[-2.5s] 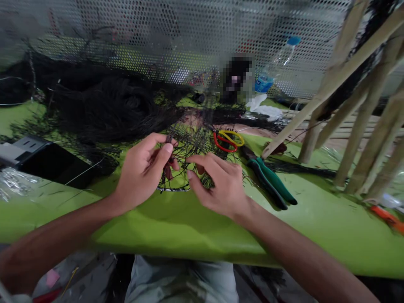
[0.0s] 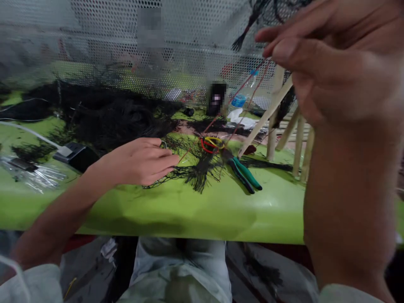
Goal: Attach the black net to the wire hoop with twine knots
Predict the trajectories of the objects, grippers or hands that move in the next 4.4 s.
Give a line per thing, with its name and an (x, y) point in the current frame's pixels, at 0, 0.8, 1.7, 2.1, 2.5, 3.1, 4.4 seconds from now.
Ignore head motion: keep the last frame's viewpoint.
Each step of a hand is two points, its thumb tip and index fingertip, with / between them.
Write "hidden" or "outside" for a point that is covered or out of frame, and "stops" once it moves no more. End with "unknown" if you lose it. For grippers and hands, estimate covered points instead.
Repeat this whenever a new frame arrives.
black net on wire hoop: (174, 173) (185, 179) (175, 175) (172, 174) (173, 175) (178, 173) (178, 175)
reddish-brown twine: (237, 94) (184, 156) (182, 155) (181, 154) (179, 159) (184, 157) (223, 141)
left hand: (171, 166)/(169, 169) (179, 167)/(183, 167) (178, 160)/(178, 163) (176, 156)/(171, 165) (177, 158)/(171, 168) (180, 158)/(175, 164) (172, 159)/(174, 162)
right hand: (263, 50)/(258, 49) (182, 148)/(187, 156) (190, 166)/(179, 167) (181, 165)/(177, 163) (175, 160)/(179, 166) (188, 162)/(192, 166) (257, 108)/(251, 125)

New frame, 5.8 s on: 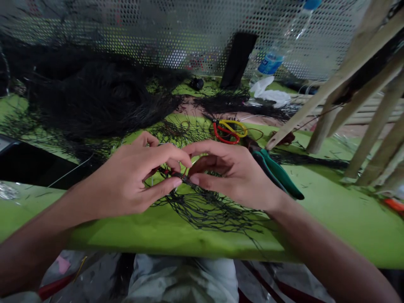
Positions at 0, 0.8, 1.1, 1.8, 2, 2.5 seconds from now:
black net on wire hoop: (193, 197) (198, 200) (200, 202) (208, 207) (206, 200) (203, 191)
reddish-brown twine: (188, 167) (189, 156) (188, 155) (195, 152) (192, 147) (192, 146)
left hand: (177, 173)/(187, 167) (182, 182)/(189, 183) (180, 181)/(188, 185) (172, 183)/(173, 190) (173, 171)/(176, 178) (179, 172)/(195, 168)
right hand: (190, 181)/(180, 159) (200, 175)/(183, 137) (200, 175)/(184, 129) (217, 176)/(194, 129) (212, 173)/(194, 125) (211, 176)/(192, 124)

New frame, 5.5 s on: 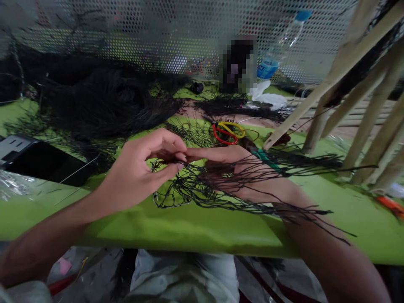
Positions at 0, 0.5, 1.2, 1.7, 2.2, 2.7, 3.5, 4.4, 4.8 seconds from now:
reddish-brown twine: (186, 158) (182, 159) (190, 158) (196, 160) (204, 154) (196, 166) (192, 158) (188, 166) (186, 164)
left hand: (180, 165)/(184, 153) (178, 162)/(185, 150) (184, 174)/(192, 156) (178, 165)/(191, 152) (182, 164)/(191, 159) (185, 168)/(193, 166) (188, 178)/(192, 157) (184, 176)/(191, 161) (186, 178)/(193, 153)

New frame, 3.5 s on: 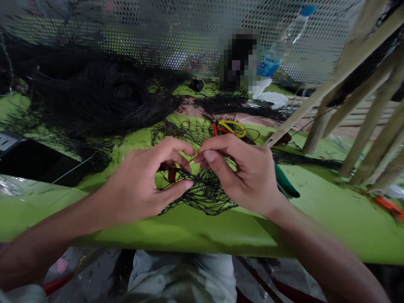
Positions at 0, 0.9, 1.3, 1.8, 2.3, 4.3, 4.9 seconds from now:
black net on wire hoop: (194, 188) (191, 189) (191, 189) (186, 184) (182, 204) (173, 155) (171, 157)
reddish-brown twine: (193, 159) (188, 167) (185, 165) (187, 157) (190, 182) (217, 136) (216, 179)
left hand: (188, 179)/(192, 158) (183, 177)/(191, 161) (185, 179)/(193, 153) (180, 166)/(188, 151) (196, 185)/(169, 192) (166, 138)/(143, 131) (176, 150)/(154, 138)
right hand: (205, 152)/(198, 157) (196, 168)/(197, 163) (194, 166)/(194, 163) (210, 170)/(199, 147) (213, 181)/(189, 180) (216, 159)/(258, 136) (206, 171)/(181, 191)

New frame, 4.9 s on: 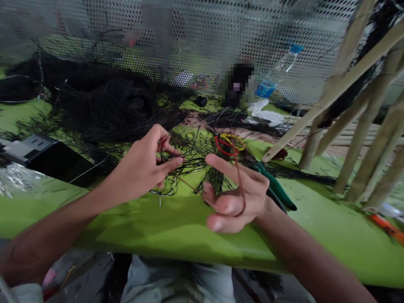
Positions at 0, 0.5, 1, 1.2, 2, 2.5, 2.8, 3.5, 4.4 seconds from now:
black net on wire hoop: (178, 164) (177, 154) (183, 153) (186, 158) (190, 165) (189, 161) (194, 163) (198, 161) (194, 160)
reddish-brown twine: (218, 187) (252, 136) (186, 170) (189, 174) (184, 172) (180, 168) (179, 177) (183, 176) (185, 172)
left hand: (183, 158)/(165, 147) (172, 150)/(157, 142) (175, 151)/(161, 149) (184, 154)/(168, 158) (185, 153)/(162, 159) (181, 147)/(166, 151) (187, 155)/(183, 152) (192, 168)/(189, 156) (194, 158)/(193, 157)
right hand: (209, 179)/(188, 195) (265, 122)/(261, 106) (210, 154)/(200, 138) (202, 158)/(194, 148) (209, 165)/(195, 158) (204, 164)/(202, 164) (207, 159)/(208, 157) (208, 161)/(211, 161) (204, 164)/(200, 170)

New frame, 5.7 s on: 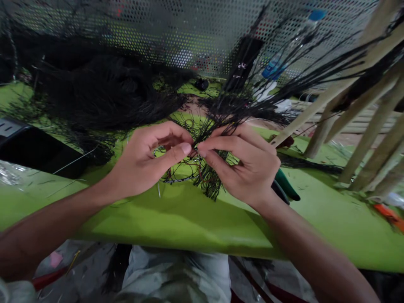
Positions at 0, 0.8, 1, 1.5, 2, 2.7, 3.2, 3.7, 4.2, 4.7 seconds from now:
left hand: (194, 145)/(192, 145) (187, 143)/(186, 139) (189, 143)/(186, 140) (186, 141)/(184, 137) (192, 144)/(189, 140) (185, 142)/(181, 141) (187, 142)/(192, 143) (195, 166)/(195, 142) (198, 162)/(188, 150) (191, 157)/(186, 152)
right hand: (202, 145)/(196, 149) (191, 166)/(195, 164) (188, 166)/(191, 165) (202, 175)/(211, 182) (208, 152)/(206, 162) (202, 161)/(199, 165) (194, 153)/(189, 157) (195, 151)/(190, 158) (190, 154)/(192, 163) (195, 152)/(194, 159)

